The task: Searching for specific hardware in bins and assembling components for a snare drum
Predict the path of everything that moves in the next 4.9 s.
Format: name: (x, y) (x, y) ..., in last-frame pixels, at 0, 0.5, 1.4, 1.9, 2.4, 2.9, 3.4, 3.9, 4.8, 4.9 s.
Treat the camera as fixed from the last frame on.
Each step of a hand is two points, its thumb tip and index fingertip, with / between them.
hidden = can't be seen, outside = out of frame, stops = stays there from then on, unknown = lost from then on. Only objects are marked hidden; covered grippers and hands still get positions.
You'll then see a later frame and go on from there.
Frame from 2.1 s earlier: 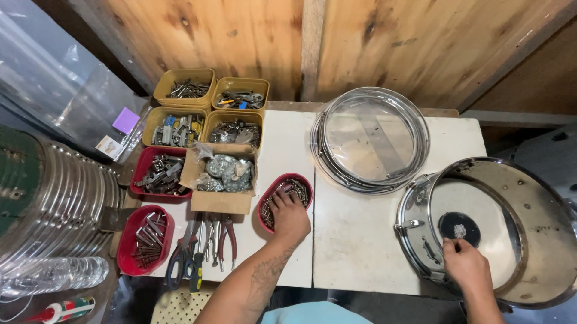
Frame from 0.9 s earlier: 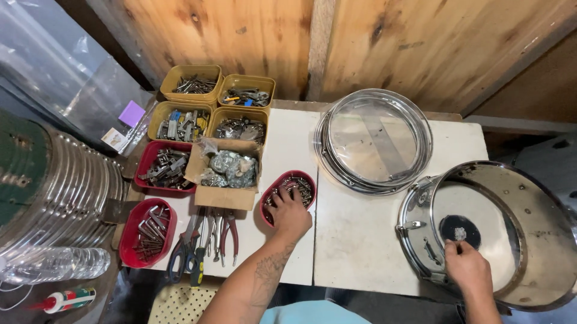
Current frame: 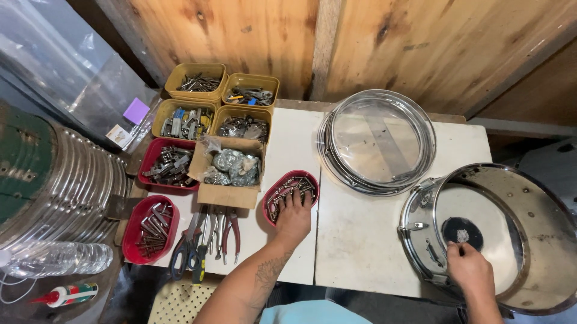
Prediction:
left hand: (301, 216)/(306, 192) (271, 194)/(278, 196) (274, 205)/(269, 200) (280, 200)/(275, 210) (276, 200)/(275, 209) (275, 200)/(274, 207) (329, 228)/(323, 223) (403, 251)/(403, 243) (411, 246)/(408, 242) (409, 246)/(407, 242)
right hand: (452, 244)/(452, 254) (452, 244)/(452, 253) (451, 243)/(449, 250) (448, 243)/(447, 248) (454, 246)/(448, 244) (453, 247)/(449, 245) (438, 253)/(437, 252) (434, 278)/(425, 250) (431, 279)/(415, 247) (429, 279)/(414, 246)

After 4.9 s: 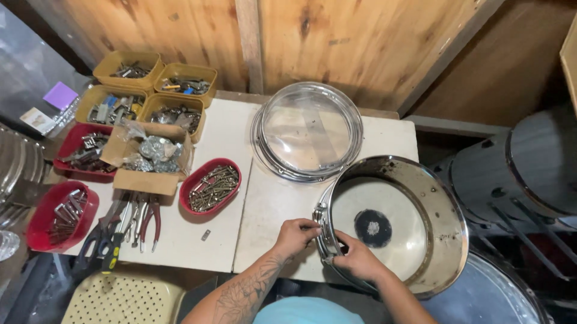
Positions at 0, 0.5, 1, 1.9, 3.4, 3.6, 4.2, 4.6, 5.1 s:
small metal screw: (318, 229) (319, 228) (317, 227) (333, 226) (331, 243) (328, 241) (303, 236) (280, 235) hidden
left hand: (320, 230)/(320, 227) (320, 231)/(320, 227) (319, 229)/(319, 227) (328, 227)/(332, 222) (325, 239)/(330, 242) (323, 237)/(327, 242) (297, 232)/(299, 237) (277, 236)/(284, 238) (240, 182)/(215, 174)
right hand: (330, 260)/(323, 230) (332, 262)/(324, 232) (331, 261)/(324, 232) (331, 261)/(326, 232) (331, 261)/(325, 231) (329, 253)/(329, 230) (302, 240)/(306, 234) (282, 242)/(281, 234) (314, 229)/(314, 221)

